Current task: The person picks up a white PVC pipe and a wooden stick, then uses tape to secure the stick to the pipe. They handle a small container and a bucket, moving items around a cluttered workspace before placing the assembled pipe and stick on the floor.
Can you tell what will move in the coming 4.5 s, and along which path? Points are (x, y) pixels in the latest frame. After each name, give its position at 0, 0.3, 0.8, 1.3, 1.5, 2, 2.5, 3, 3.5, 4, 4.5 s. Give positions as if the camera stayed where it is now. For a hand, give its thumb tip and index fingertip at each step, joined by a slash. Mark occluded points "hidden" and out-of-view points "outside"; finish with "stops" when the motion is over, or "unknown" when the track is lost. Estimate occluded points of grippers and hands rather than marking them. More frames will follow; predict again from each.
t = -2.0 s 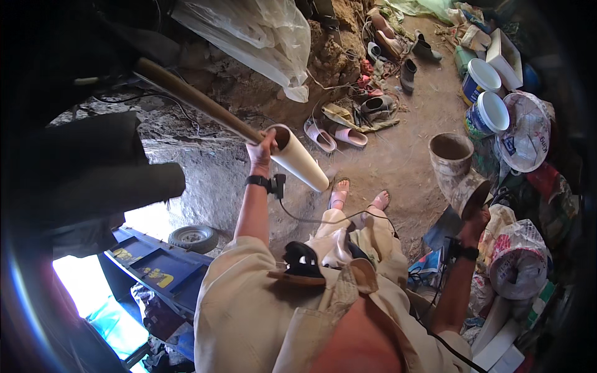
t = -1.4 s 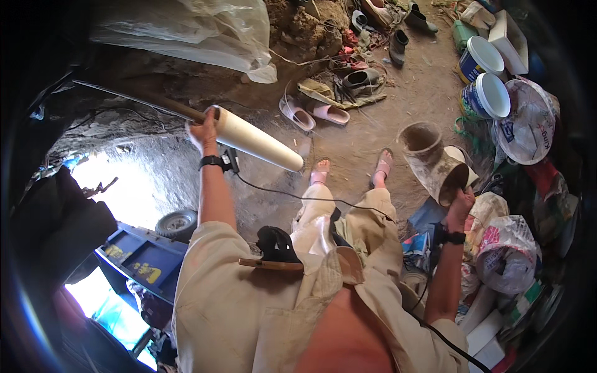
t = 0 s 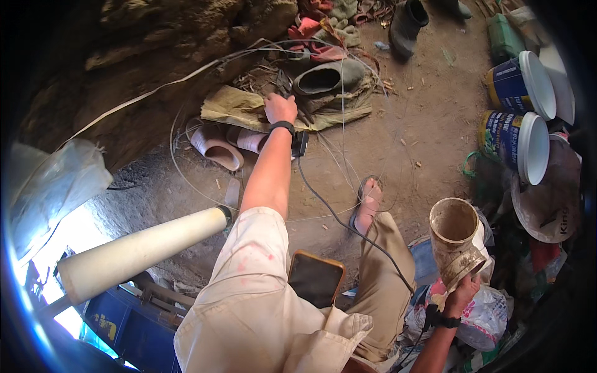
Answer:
dirty PVC tee fitting: (456, 242) (447, 239) (451, 247) (502, 268) (529, 283) (538, 297) (531, 341) (509, 351) (505, 351) (485, 363) (487, 368)
metal pliers: (283, 86) (283, 86) (276, 107) (213, 313) outside outside (64, 302) (71, 290) (76, 312) (71, 302) (78, 334)
left hand: (292, 98)/(274, 99) (289, 93)/(273, 95) (283, 113)/(272, 109) (160, 290)/(175, 269) outside outside (56, 293)/(57, 290) (53, 280)/(58, 271) (64, 303)/(74, 303) (66, 293)/(72, 298) (77, 327)/(73, 327)
right hand: (468, 267)/(470, 258) (462, 259)/(464, 252) (465, 271)/(465, 262) (503, 300)/(506, 284) (515, 319)/(520, 303) (511, 335)/(522, 322) (493, 371)/(506, 366) outside/(485, 372) outside/(484, 371) outside outside

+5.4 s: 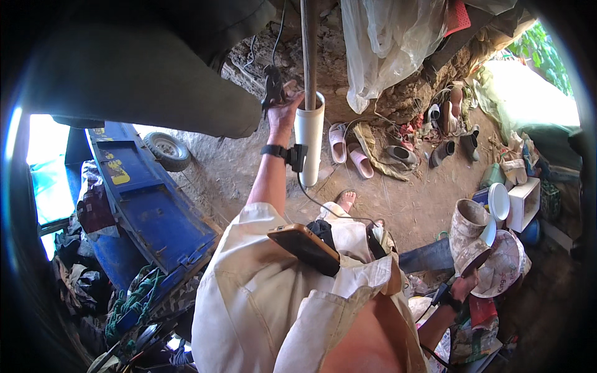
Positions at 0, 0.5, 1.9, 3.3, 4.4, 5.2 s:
white PVC pipe: (310, 135) (317, 136) (406, 233) (358, 187) (364, 183) (373, 196)
wooden stick: (309, 51) (307, 44) (495, 259) (423, 127) (434, 119) (480, 177)
dirty PVC tee fitting: (469, 236) (465, 257) (450, 272) (430, 229) (398, 195) (416, 228)
metal pliers: (273, 90) (287, 82) (396, 227) (360, 171) (372, 146) (404, 172)
white pipe elbow with dark flat hose: (430, 256) (430, 256) (430, 256) (446, 251) (423, 193) (437, 196)
loop of thin wire: hidden hidden (388, 165) (388, 165) (388, 157) (375, 146)
left hand: (304, 95)/(295, 87) (319, 88)/(310, 84) (415, 222)/(413, 213) (376, 183)/(374, 176) (390, 165)/(386, 151) (412, 195)/(414, 186)
right hand: (465, 272)/(469, 263) (459, 287)/(465, 280) (455, 292)/(454, 290) (440, 242)/(441, 244) (416, 203)/(416, 198) (429, 218)/(429, 217)

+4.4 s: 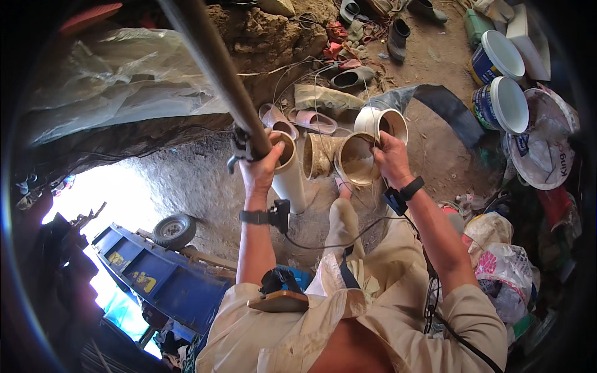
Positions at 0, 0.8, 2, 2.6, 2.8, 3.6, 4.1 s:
white PVC pipe: (288, 175) (304, 187) (250, 224) (341, 284) (421, 276) hidden hidden
wooden stick: (221, 75) (401, 58) (129, 266) outside hidden hidden hidden
dirty PVC tee fitting: (340, 157) (370, 205) (457, 171) (523, 153) (555, 172) hidden hidden
metal pliers: (241, 149) (303, 140) (188, 235) (221, 357) (268, 363) hidden hidden
white pipe elbow with dark flat hose: (384, 121) (391, 118) (485, 129) (521, 106) (529, 83) (572, 180) (575, 151)
loop of thin wire: (317, 107) (292, 110) (302, 149) (359, 137) (361, 165) (492, 56) outside
left hand: (282, 146)/(270, 131) (337, 160)/(333, 145) (220, 233)/(210, 228) (229, 336)/(197, 327) (302, 344)/(239, 306) unknown
right hand: (375, 148)/(370, 140) (382, 179)/(382, 177) (494, 172)/(495, 164) (553, 169)/(550, 152) (574, 197)/(571, 181) unknown

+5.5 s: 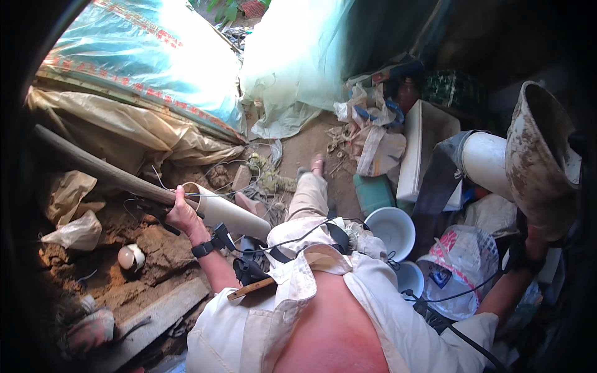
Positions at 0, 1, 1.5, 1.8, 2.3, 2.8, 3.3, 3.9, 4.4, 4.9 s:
white PVC pipe: (229, 213) (231, 103) (229, 97) (233, 84) (240, 39) (239, 21) (239, 10) (248, 10) (242, 18) (240, 20)
wooden stick: (110, 173) (155, 131) (147, 109) (149, 102) (169, 43) (179, 16) (187, 3) (198, 5) (194, 22) (207, 15)
dirty PVC tee fitting: (542, 159) outside (252, 2) outside (398, 1) (373, 18) (355, 21) outside outside (262, 9)
metal pliers: (157, 214) (200, 127) (195, 111) (198, 100) (212, 47) (210, 24) (212, 12) (224, 11) (221, 23) hidden
white pipe elbow with dark flat hose: (483, 163) (280, 15) (257, 17) (293, 13) (398, 22) (392, 20) (375, 13) (318, 1) outside outside
loop of thin wire: (224, 191) (231, 95) (229, 89) (231, 80) (239, 37) (241, 19) (244, 9) (242, 11) (237, 20) (240, 19)
pale green plastic sheet: (298, 61) (312, 14) (324, 3) (329, 23) (357, 41) (362, 38) (362, 38) (362, 38) (362, 38) hidden
left hand: (179, 186)/(173, 188) (208, 110)/(204, 114) (210, 100)/(207, 102) (215, 90)/(211, 92) (226, 42)/(221, 44) (221, 21)/(218, 23) (224, 10)/(221, 10) (236, 11)/(232, 11) (231, 20)/(229, 21) (235, 21)/(232, 21)
right hand: (534, 197)/(538, 185) outside (265, 0)/(261, 1) outside/(295, 0) (402, 8)/(409, 14) (385, 18)/(388, 17) (366, 16)/(370, 16) outside outside (267, 1)/(269, 1)

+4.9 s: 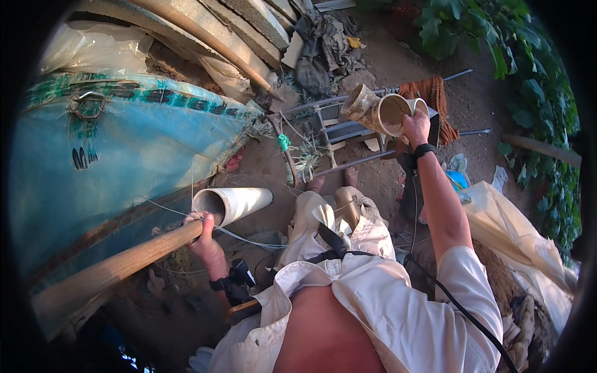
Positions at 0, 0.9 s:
white PVC pipe: (232, 203) (269, 193)
wooden stick: (119, 266) (176, 259)
dirty PVC tee fitting: (376, 110) (345, 118)
white pipe elbow with dark flat hose: (422, 117) (379, 125)
loop of thin wire: (219, 228) (228, 203)
left hand: (211, 216)/(201, 218) (242, 224)/(232, 220)
right hand: (404, 114)/(408, 114) (355, 135)/(362, 135)

